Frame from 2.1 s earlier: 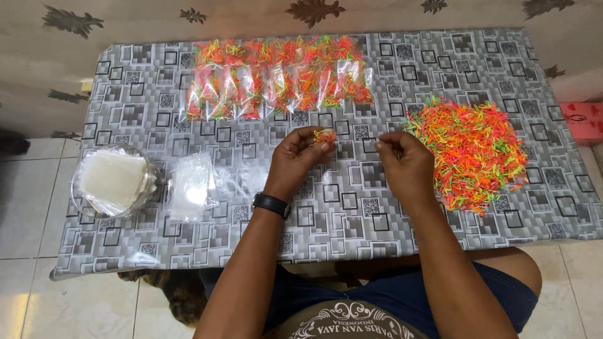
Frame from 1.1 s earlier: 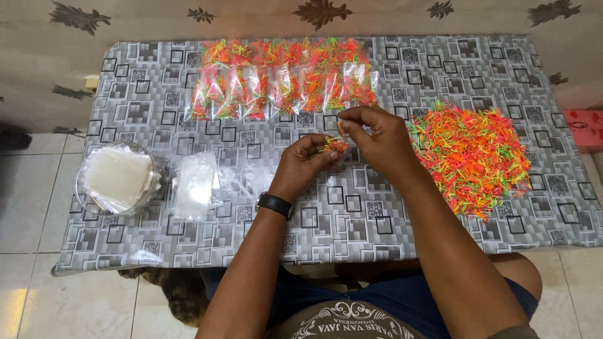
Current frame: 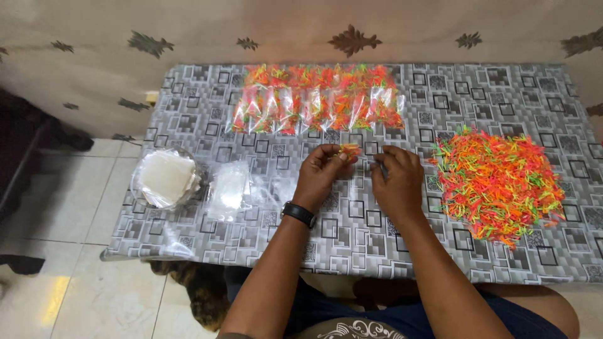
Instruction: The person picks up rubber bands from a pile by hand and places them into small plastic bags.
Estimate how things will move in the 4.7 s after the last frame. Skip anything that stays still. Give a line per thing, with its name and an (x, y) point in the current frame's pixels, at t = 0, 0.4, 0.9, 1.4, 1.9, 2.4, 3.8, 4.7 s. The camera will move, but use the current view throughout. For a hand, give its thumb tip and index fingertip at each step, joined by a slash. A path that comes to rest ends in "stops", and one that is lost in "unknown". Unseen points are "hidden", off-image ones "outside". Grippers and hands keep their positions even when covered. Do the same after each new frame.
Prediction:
small clear plastic bag of rubber bands: (349, 153) (321, 144) (239, 142) (237, 146) stops
left hand: (346, 156)/(343, 149) (318, 151)/(314, 144) (236, 149)/(227, 139) (239, 158)/(223, 142) (239, 191)/(224, 169) (246, 192)/(229, 176) (352, 178)/(354, 174) (354, 184)/(357, 172)
right hand: (374, 167)/(374, 160) (378, 167)/(376, 164) (378, 168)/(374, 165) (379, 166)/(375, 163) (378, 166)/(374, 163) (381, 165)/(376, 163) (382, 159)/(379, 166) (361, 180)/(364, 185)

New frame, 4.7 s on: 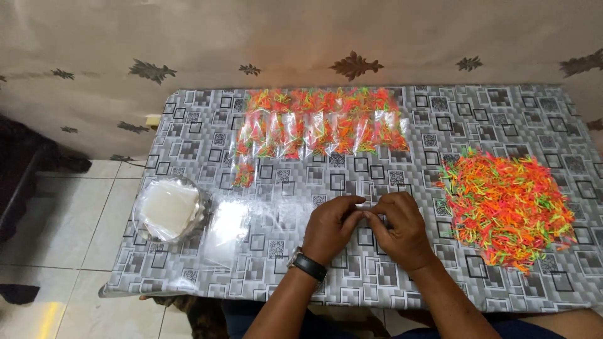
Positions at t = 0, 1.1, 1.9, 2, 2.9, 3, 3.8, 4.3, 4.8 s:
small clear plastic bag: (364, 210) (365, 189) (367, 197) (367, 196) (363, 189) stops
pinch of colorful rubber bands: hidden hidden hidden hidden (446, 179) (426, 177) (372, 177) (361, 190) (362, 191)
left hand: (361, 212)/(363, 200) (359, 187)/(363, 170) (372, 208)/(374, 174) (375, 209)/(373, 175) (369, 198)/(359, 170) stops
right hand: (368, 209)/(371, 214) (374, 192)/(372, 185) (378, 205)/(365, 187) (382, 201)/(367, 187) (446, 185)/(446, 179) (429, 176)/(430, 170) (383, 178)/(377, 177) (388, 195)/(383, 184) (476, 194)/(479, 185)

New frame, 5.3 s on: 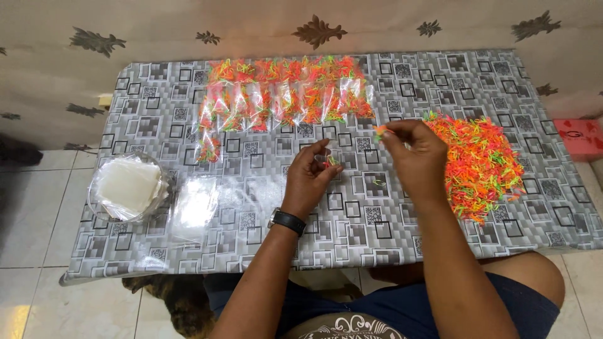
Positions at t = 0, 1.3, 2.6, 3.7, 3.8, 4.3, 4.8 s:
pinch of colorful rubber bands: (381, 132) (339, 146) hidden hidden hidden hidden hidden
left hand: (339, 169)/(326, 141) (342, 172)/(328, 141) (340, 171)/(326, 140) (341, 170)/(325, 141) (340, 168)/(324, 140) (317, 155)/(315, 151) (319, 156)/(318, 154)
right hand: (384, 138)/(387, 128) (350, 147)/(346, 145) (434, 162)/(435, 156) (342, 153)/(337, 142) (349, 150)/(338, 140) (340, 171)/(339, 157) (363, 167)/(365, 156)

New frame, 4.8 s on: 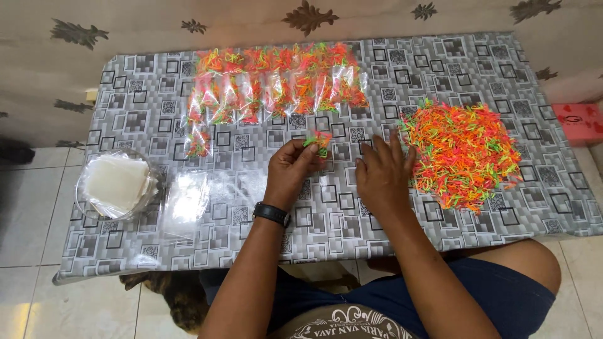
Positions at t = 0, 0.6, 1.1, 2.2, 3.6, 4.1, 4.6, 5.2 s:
small clear plastic bag: (318, 146) (325, 156) (323, 155) (324, 153) (216, 136) (227, 137) stops
left hand: (314, 148)/(313, 146) (324, 158)/(322, 144) (331, 168)/(327, 142) (330, 169)/(326, 146) (256, 160)/(240, 145) (257, 161)/(240, 141) (224, 199)/(209, 183) (194, 206)/(191, 199)
right hand: (359, 159)/(361, 147) (335, 158)/(335, 155) (332, 159)/(334, 153) (337, 142)/(329, 138) (338, 171)/(335, 164) (348, 166)/(356, 152) (352, 164)/(363, 142) (346, 164)/(355, 142)

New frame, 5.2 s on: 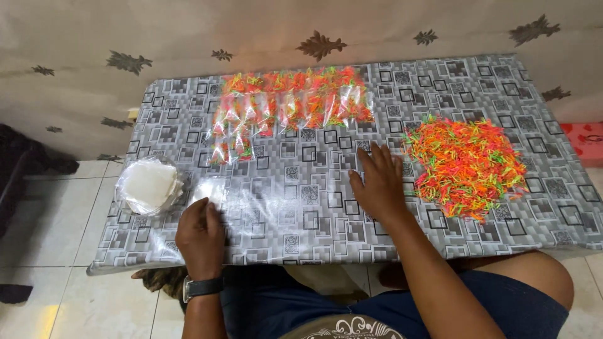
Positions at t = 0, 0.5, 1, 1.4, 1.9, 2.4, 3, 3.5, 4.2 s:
small clear plastic bag: (211, 200) (207, 201) (260, 202) (329, 188) (340, 177) (342, 158) (342, 146) (339, 148) (343, 153)
left hand: (212, 206)/(209, 200) (199, 208)/(193, 199) (252, 194)/(243, 176) (327, 182)/(328, 174) (336, 170)/(331, 152) (338, 148)/(338, 134) (337, 149)/(335, 138) (333, 151)/(329, 127) (351, 166)/(347, 130)
right hand: (352, 173)/(360, 153) (357, 169)/(368, 149) (354, 178)/(351, 163) (343, 185)/(343, 171) (350, 173)/(352, 171) (345, 158)/(351, 142) (349, 144)/(352, 144) (353, 146)/(349, 148) (360, 155)/(349, 144)

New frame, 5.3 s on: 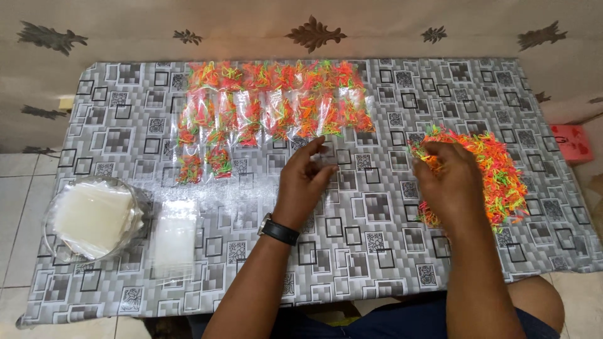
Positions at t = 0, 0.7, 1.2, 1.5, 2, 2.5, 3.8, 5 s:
pinch of colorful rubber bands: (417, 151) (410, 153) (352, 154) (343, 157) (329, 167) (328, 167) (325, 163) (329, 169)
left hand: (336, 169)/(325, 138) (341, 175)/(331, 143) (336, 178)/(331, 144) (339, 180)/(333, 148) (335, 175)/(327, 146) (332, 176)/(325, 145) (331, 174)/(324, 144) (336, 176)/(329, 149)
right hand: (414, 166)/(425, 151) (406, 159)/(406, 152) (358, 160)/(353, 156) (355, 159)/(348, 155) (396, 148)/(389, 139) (447, 172)/(446, 172) (465, 180)/(468, 174) (358, 163)/(358, 163)

